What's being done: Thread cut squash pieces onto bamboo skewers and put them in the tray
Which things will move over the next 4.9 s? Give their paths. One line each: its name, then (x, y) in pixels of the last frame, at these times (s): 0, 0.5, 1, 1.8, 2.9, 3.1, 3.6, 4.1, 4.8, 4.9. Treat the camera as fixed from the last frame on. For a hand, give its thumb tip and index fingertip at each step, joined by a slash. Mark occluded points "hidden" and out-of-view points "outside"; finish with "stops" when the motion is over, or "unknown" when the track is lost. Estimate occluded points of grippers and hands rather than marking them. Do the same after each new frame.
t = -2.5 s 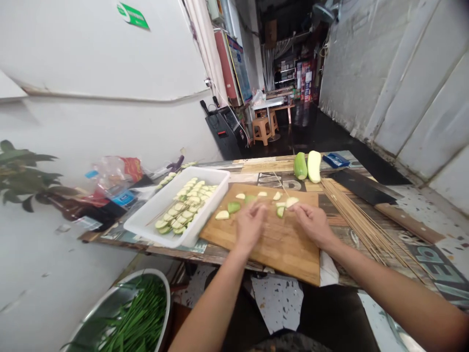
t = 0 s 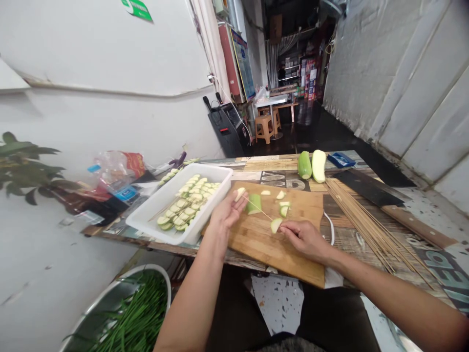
bamboo skewer: (270, 218) (270, 218) (271, 218) (283, 205) (276, 217) (269, 226) (268, 225) (268, 223) (271, 221) (271, 221)
half-moon squash slice: (276, 225) (276, 225) (278, 224) (286, 209) (279, 220) (274, 230) (274, 229) (274, 228) (276, 226) (276, 224)
half-moon squash slice: (240, 194) (243, 193) (247, 195) (282, 202) (273, 214) (268, 225) (267, 224) (268, 223) (270, 221) (270, 220)
half-moon squash slice: hidden hidden hidden hidden (242, 207) (231, 199) (233, 200) (235, 198) (244, 196) (249, 197)
left hand: (237, 193)/(237, 191) (241, 193)/(240, 191) (245, 195)/(246, 193) (257, 203)/(254, 201) (242, 211)/(241, 209) (232, 201)/(231, 200) (232, 199)/(233, 196) (233, 198)/(233, 196) (243, 197)/(243, 196) (247, 198)/(247, 198)
right hand: (283, 230)/(282, 239) (284, 230)/(286, 241) (285, 228)/(282, 238) (292, 215)/(285, 220) (286, 225)/(283, 233) (282, 234)/(280, 242) stops

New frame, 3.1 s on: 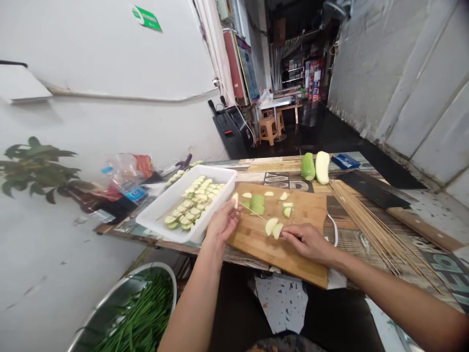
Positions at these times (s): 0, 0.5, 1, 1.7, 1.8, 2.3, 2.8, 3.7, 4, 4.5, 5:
bamboo skewer: (272, 226) (271, 225) (272, 223) (274, 221) (274, 221) (279, 215) (285, 208) (274, 219) stops
half-moon squash slice: (277, 230) (277, 229) (277, 228) (279, 226) (279, 224) (282, 219) (288, 212) (279, 224) stops
half-moon squash slice: (271, 225) (270, 224) (271, 223) (273, 221) (273, 220) (276, 213) (284, 206) (273, 218) stops
half-moon squash slice: (235, 199) (237, 200) (239, 198) (248, 196) (252, 198) (273, 207) (280, 200) (267, 212) stops
left hand: (236, 201)/(236, 200) (236, 199)/(237, 197) (237, 198)/(237, 196) (247, 197)/(247, 196) (251, 198)/(250, 198) (272, 203)/(269, 213) (257, 214)/(256, 208) (245, 200)/(246, 199) (240, 198)/(243, 195) stops
right hand: (285, 234)/(283, 242) (284, 234)/(283, 242) (285, 233)/(283, 241) (285, 232)/(284, 240) (285, 231)/(284, 239) (287, 226)/(285, 234) (293, 218)/(286, 223) (286, 229)/(285, 237) (285, 233)/(281, 238) (285, 232)/(282, 238) (285, 231)/(285, 241)

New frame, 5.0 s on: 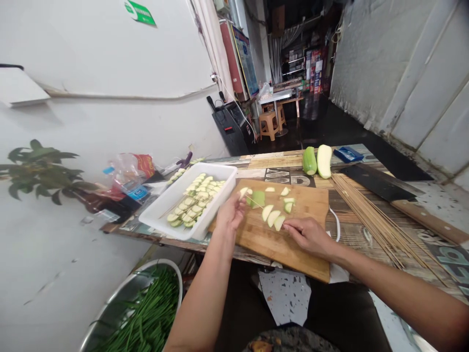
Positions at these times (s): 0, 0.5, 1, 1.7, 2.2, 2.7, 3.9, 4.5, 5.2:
bamboo skewer: (274, 218) (273, 217) (273, 218) (275, 217) (277, 213) (288, 201) (288, 201) (289, 198) (278, 209)
half-moon squash slice: (279, 223) (279, 222) (279, 223) (281, 222) (282, 218) (291, 206) (292, 206) (292, 205) (284, 214)
half-moon squash slice: (273, 217) (273, 217) (273, 217) (275, 216) (276, 213) (287, 199) (288, 200) (289, 198) (277, 209)
half-moon squash slice: (267, 211) (267, 212) (267, 211) (268, 210) (270, 208) (283, 193) (284, 193) (285, 192) (271, 203)
half-moon squash slice: (243, 192) (242, 192) (242, 191) (248, 192) (258, 196) (279, 187) (280, 187) (281, 186) (266, 198)
left hand: (241, 193)/(243, 191) (240, 193)/(241, 191) (241, 193)/(241, 191) (246, 194)/(245, 192) (257, 195)/(257, 196) unknown
right hand: (286, 227)/(287, 237) (287, 227)/(289, 237) (287, 228)/(289, 237) (287, 227)/(289, 237) (288, 224)/(293, 235) (296, 213)/(292, 220) (296, 212)/(292, 217) (297, 210)/(293, 217) (291, 219)/(287, 226)

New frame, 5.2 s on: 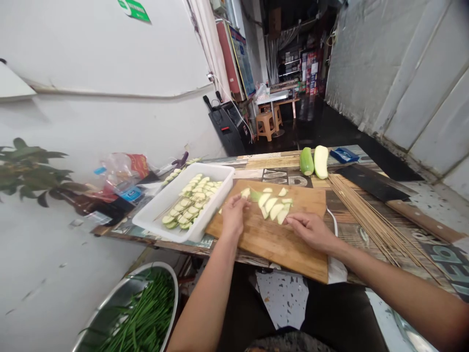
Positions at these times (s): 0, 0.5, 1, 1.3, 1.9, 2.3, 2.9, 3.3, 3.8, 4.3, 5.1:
half-moon squash slice: (264, 199) (259, 207) (259, 208) (259, 208) (260, 207) (260, 205) (262, 204) (264, 199) (262, 198) (262, 198) (259, 195)
half-moon squash slice: (245, 193) (239, 192) (240, 193) (241, 193) (246, 193) (248, 191) (251, 192) (257, 192) stops
left hand: (247, 197)/(245, 195) (237, 196)/(239, 193) (238, 195)/(240, 193) (239, 196)/(240, 194) (243, 194)/(244, 192) (245, 191)/(244, 190) (248, 192)/(247, 192) (255, 192)/(261, 192) (264, 201)/(266, 200) (265, 199)/(267, 198) (272, 202)/(276, 203)

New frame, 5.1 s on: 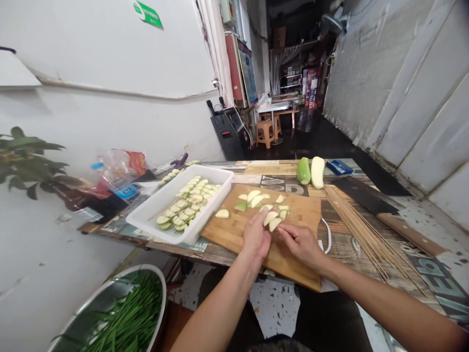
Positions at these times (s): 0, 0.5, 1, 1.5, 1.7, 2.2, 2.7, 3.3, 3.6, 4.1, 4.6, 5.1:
bamboo skewer: (270, 217) (270, 218) (273, 213) (272, 213) (275, 211) (275, 210) (271, 209) (270, 212) (270, 213) (271, 208) (197, 194) (198, 200)
half-moon squash slice: (275, 224) (275, 225) (278, 220) (277, 221) (280, 216) (280, 214) (270, 209) (268, 213) (267, 214) (267, 212) (189, 197) hidden
half-moon squash slice: (270, 217) (270, 218) (273, 212) (270, 209) (272, 207) (273, 205) (265, 201) (263, 204) (262, 206) (261, 207) hidden hidden
half-moon squash slice: (265, 208) (262, 206) (265, 202) (264, 203) (267, 199) (268, 198) (260, 195) (258, 200) (258, 200) (256, 201) hidden hidden
half-moon squash slice: (257, 200) (256, 203) (261, 198) (259, 198) (263, 193) (263, 193) (256, 191) (253, 194) (253, 196) (251, 196) hidden hidden
half-moon squash slice: (253, 196) (251, 198) (257, 192) (255, 193) (259, 187) (259, 188) (255, 188) (252, 192) (251, 194) (246, 192) hidden hidden
left hand: (270, 208)/(274, 209) (264, 205)/(268, 205) (277, 213)/(277, 214) (273, 210)/(278, 210) (285, 215)/(287, 218) (284, 213)/(289, 214) (276, 214)/(278, 214) (274, 215)/(270, 212) (275, 216)/(271, 213) (254, 220)/(253, 211) (257, 229)/(261, 226) (261, 231)/(265, 223)
right hand: (280, 231)/(275, 236) (282, 233)/(276, 236) (284, 230)/(278, 230) (283, 227)/(277, 230) (285, 226)/(279, 229) (286, 221)/(287, 236) (284, 227)/(278, 231) (281, 229)/(275, 232) (282, 232)/(274, 229) (272, 221)/(271, 227) (189, 190)/(184, 194) (185, 214)/(189, 222)

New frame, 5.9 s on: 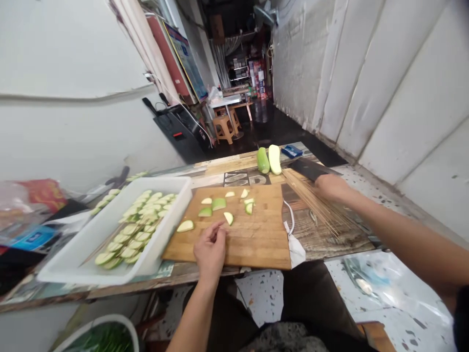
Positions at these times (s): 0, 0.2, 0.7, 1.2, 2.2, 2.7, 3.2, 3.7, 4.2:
half-moon squash slice: (229, 218) (229, 218) (226, 218) (217, 208) (220, 208) (222, 208) (225, 209) (226, 209) (233, 210)
bamboo skewer: hidden hidden (323, 195) (248, 226) (248, 227) (248, 226) stops
left hand: (223, 227)/(223, 220) (226, 224)/(225, 216) (233, 224)/(233, 213) (214, 207)/(214, 206) (216, 209)/(217, 209) (219, 208)/(219, 208) (222, 208)/(222, 207) (223, 208)/(223, 207) (229, 208)/(228, 208)
right hand: (318, 189)/(319, 189) (319, 187)/(321, 191) (295, 182)/(294, 185) (243, 223)/(235, 225) (242, 224)/(235, 227) (243, 224)/(241, 232) (244, 224)/(245, 233) (244, 223)/(239, 230) (244, 221)/(241, 228)

